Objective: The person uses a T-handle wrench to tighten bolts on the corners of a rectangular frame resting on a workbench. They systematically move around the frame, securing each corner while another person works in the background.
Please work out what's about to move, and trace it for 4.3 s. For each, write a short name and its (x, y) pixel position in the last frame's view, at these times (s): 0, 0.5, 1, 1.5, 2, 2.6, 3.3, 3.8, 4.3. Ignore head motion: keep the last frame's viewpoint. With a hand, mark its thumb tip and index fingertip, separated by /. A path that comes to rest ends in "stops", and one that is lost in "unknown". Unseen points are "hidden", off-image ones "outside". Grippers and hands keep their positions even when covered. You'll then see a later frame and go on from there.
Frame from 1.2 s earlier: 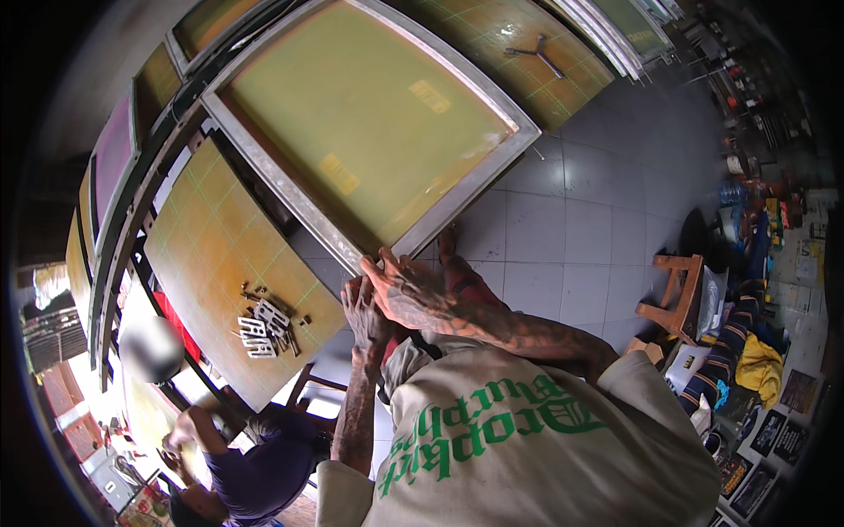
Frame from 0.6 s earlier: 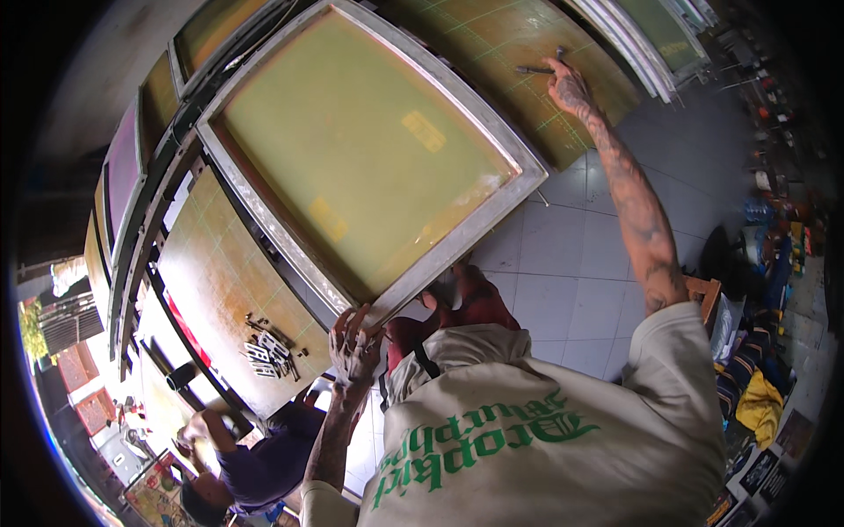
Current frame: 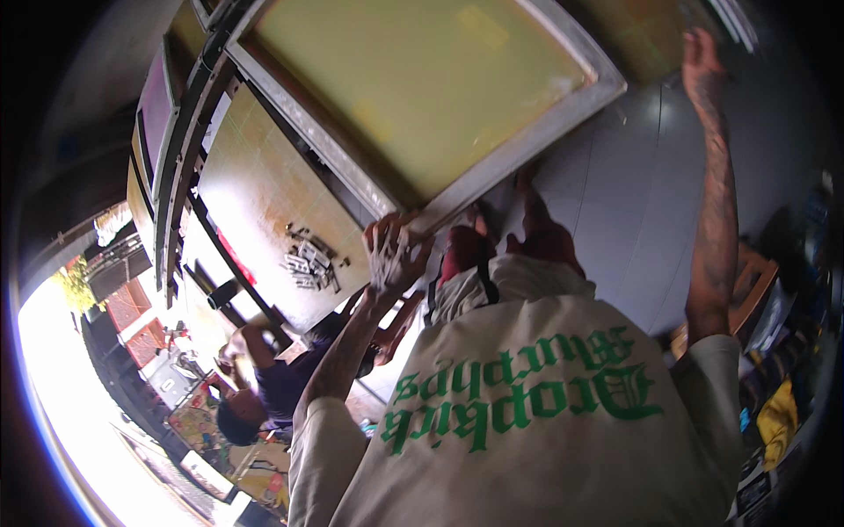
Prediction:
three-way metal socket wrench (T-handle wrench): (691, 36) (484, 288) (463, 276) (501, 294) (470, 290) (464, 294) (467, 286) (454, 282) (459, 291)
left hand: (429, 237)/(419, 228) (429, 228)/(424, 219) (427, 224)/(418, 208) (431, 226)/(421, 213) (431, 226)/(417, 222) (430, 226)/(420, 220) (421, 214)/(431, 185) (420, 211)/(430, 184) (417, 237)/(423, 216)
right hand: (688, 40)/(693, 31) (479, 269)/(470, 264) (448, 250)/(440, 254) (495, 278)/(503, 261) (471, 267)/(477, 260) (464, 265)/(452, 261) (460, 267)/(455, 269) (434, 271)/(446, 260) (450, 281)/(435, 265)

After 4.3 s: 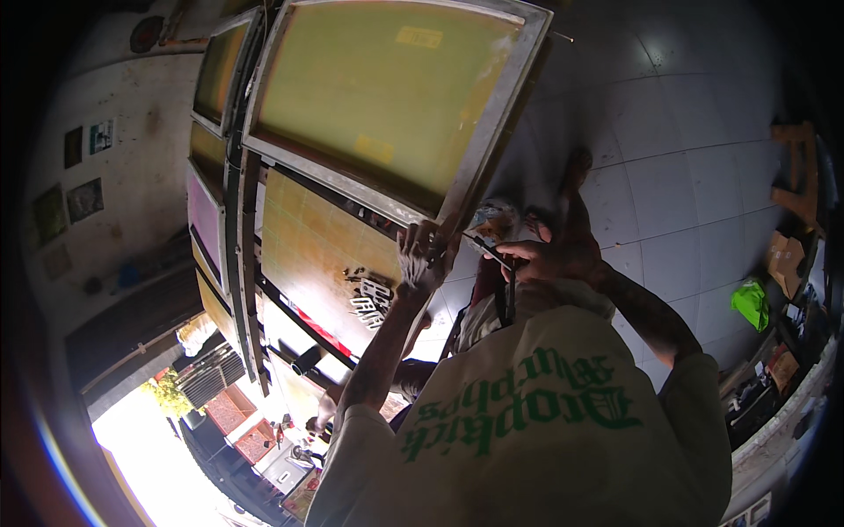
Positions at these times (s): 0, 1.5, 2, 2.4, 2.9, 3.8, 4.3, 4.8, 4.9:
three-way metal socket wrench (T-handle wrench): (508, 266) (497, 251) (512, 252) (492, 254) (492, 247) (502, 243) (497, 246) (501, 249) (502, 251)
left hand: (456, 236)/(452, 212) (460, 230)/(466, 205) (459, 218)/(455, 185) (473, 224)/(465, 188) (483, 233)/(471, 201) (491, 221)/(478, 188) (483, 223)/(476, 199) (478, 222)/(470, 191) (478, 222)/(470, 192)
right hand: (510, 272)/(491, 262) (510, 257)/(502, 243) (485, 251)/(493, 259) (493, 241)/(495, 258) (492, 236)/(491, 257) (496, 227)/(496, 245) (486, 246)/(487, 232) (514, 284)/(484, 248) (518, 287)/(488, 250)

